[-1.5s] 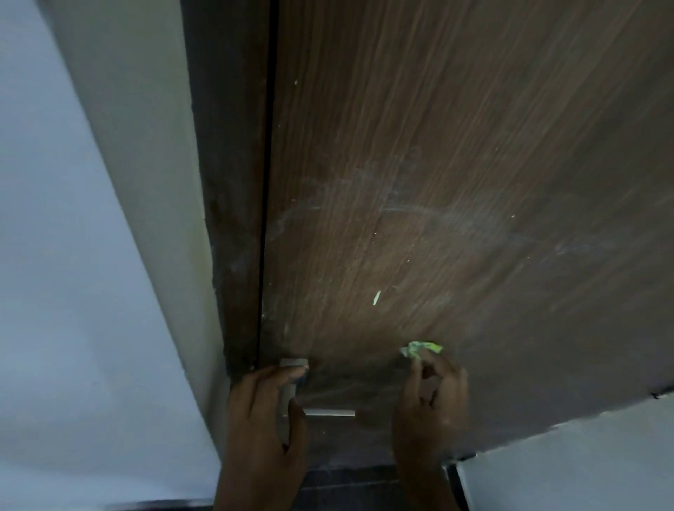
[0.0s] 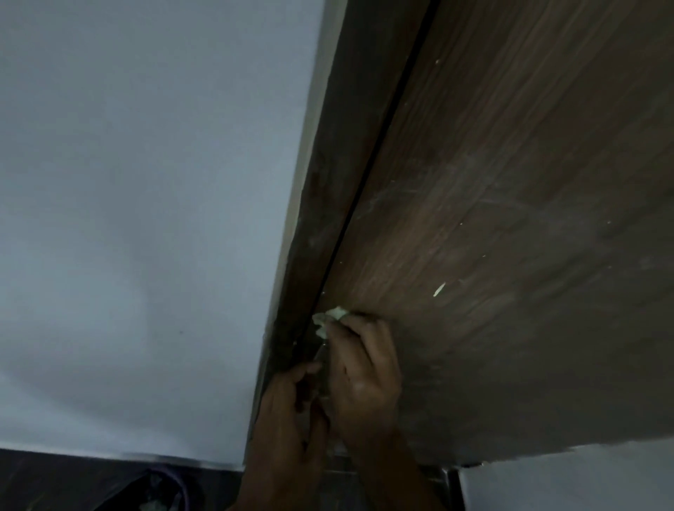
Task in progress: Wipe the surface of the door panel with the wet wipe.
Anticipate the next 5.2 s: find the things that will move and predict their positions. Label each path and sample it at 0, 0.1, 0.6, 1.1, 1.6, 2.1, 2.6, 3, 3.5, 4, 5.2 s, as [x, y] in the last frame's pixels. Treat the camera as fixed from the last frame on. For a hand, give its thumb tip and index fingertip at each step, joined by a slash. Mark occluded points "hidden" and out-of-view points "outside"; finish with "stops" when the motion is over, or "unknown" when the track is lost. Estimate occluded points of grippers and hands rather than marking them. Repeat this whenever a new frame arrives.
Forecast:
crumpled green wet wipe: [329, 319] [361, 291] [315, 331] [366, 354] [378, 352] [386, 373] [357, 372] [375, 365] [331, 383] [307, 389] [364, 380]
left hand: [321, 405]/[321, 359] [321, 404]/[327, 359] [317, 412]/[307, 378] [312, 402]/[324, 370] [308, 404]/[323, 375] [305, 414]/[321, 384] [296, 418]/[314, 389] [297, 426]/[315, 397] [283, 436]/[303, 421] [274, 438]/[292, 413] [289, 442]/[309, 434]
right hand: [338, 329]/[333, 315] [363, 307]/[362, 295] [316, 351]/[309, 337] [372, 360]/[371, 349] [382, 357]/[386, 351] [386, 374]/[387, 373] [354, 379]/[355, 374] [375, 374]/[369, 368] [320, 400]/[321, 408] [313, 404]/[316, 405] [361, 394]/[362, 386]

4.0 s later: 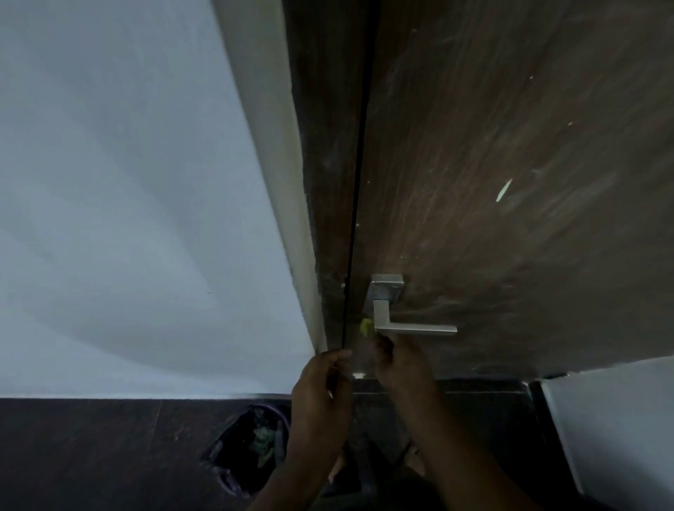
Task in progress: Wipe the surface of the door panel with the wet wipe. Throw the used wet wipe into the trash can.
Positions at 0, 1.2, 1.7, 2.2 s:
crumpled green wet wipe: [366, 328] [424, 312] [298, 420] [175, 501]
left hand: [341, 376]/[353, 353] [357, 379]/[374, 370] [257, 448]/[262, 429] outside
right hand: [375, 341]/[378, 341] [423, 326]/[423, 318] [311, 423]/[300, 427] [178, 490]/[173, 491]

